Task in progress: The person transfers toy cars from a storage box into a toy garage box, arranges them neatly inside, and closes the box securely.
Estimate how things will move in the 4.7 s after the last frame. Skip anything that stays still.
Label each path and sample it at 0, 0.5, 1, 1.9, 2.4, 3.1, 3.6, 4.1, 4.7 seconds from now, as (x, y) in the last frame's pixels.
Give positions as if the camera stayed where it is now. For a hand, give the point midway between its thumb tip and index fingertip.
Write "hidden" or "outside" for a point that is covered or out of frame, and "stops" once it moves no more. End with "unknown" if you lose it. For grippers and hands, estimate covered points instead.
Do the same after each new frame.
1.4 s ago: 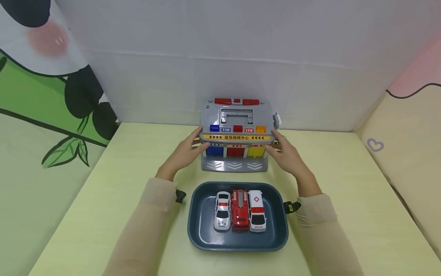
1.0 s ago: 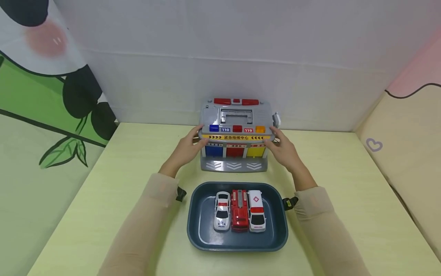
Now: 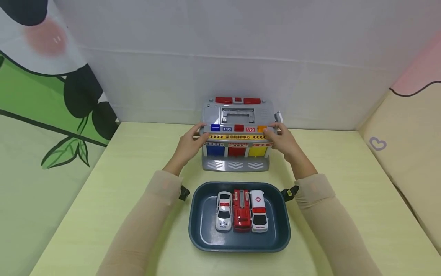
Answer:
right hand: (260, 128) (261, 128) (264, 134) (270, 160) (265, 177) (255, 194) (251, 199) (250, 202) (249, 206)

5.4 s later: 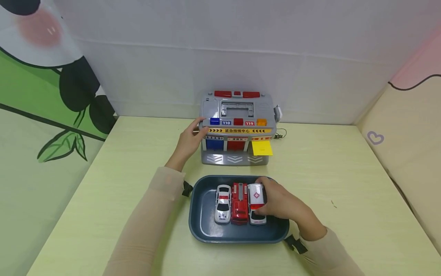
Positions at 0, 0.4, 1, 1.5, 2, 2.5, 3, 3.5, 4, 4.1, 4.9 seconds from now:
white toy ambulance: (257, 204) (258, 203) (259, 201) (262, 195) (266, 191) (275, 184) (282, 176) (283, 168) (279, 163) (278, 163) (266, 163)
right hand: (248, 198) (249, 196) (251, 193) (254, 187) (259, 181) (268, 176) (276, 168) (278, 160) (274, 155) (272, 155) (261, 156)

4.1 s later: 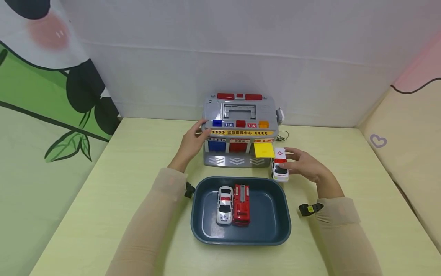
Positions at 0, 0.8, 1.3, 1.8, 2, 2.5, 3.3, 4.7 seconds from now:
white toy ambulance: (280, 165) (268, 165) (264, 165) (261, 165) (261, 165) (262, 164) (260, 164) (259, 160)
right hand: (274, 157) (263, 158) (259, 157) (257, 156) (257, 156) (259, 158) (258, 157) (261, 163)

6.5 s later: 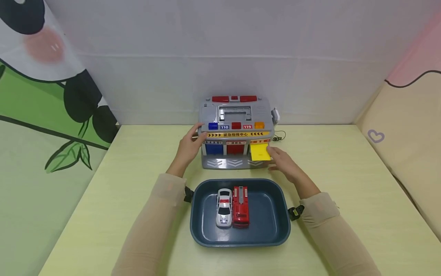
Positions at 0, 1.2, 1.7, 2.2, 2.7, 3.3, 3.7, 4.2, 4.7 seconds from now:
right hand: (260, 147) (255, 136) (255, 135) (255, 135) (255, 136) (247, 136) (241, 134) (239, 131) (239, 126)

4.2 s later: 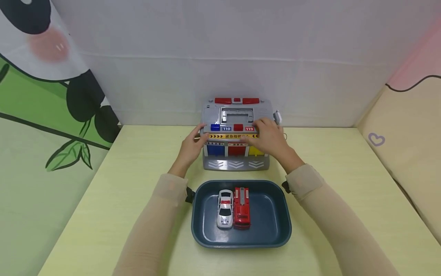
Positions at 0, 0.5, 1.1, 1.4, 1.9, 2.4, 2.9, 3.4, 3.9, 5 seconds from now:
right hand: (241, 132) (241, 127) (241, 130) (243, 131) (245, 134) (247, 140) (246, 150) (246, 159) (246, 169) (242, 191)

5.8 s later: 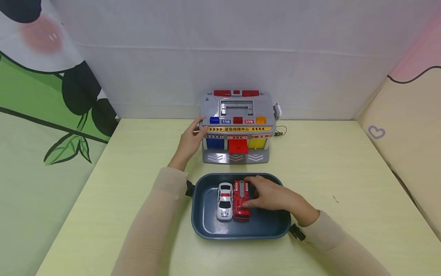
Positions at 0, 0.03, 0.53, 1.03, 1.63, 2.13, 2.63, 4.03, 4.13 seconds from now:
red toy fire truck: (241, 201) (241, 201) (241, 201) (241, 202) (243, 202) (243, 203) (242, 200) (251, 190) (252, 189)
right hand: (237, 192) (237, 192) (237, 193) (237, 198) (238, 198) (238, 199) (237, 197) (247, 186) (249, 184)

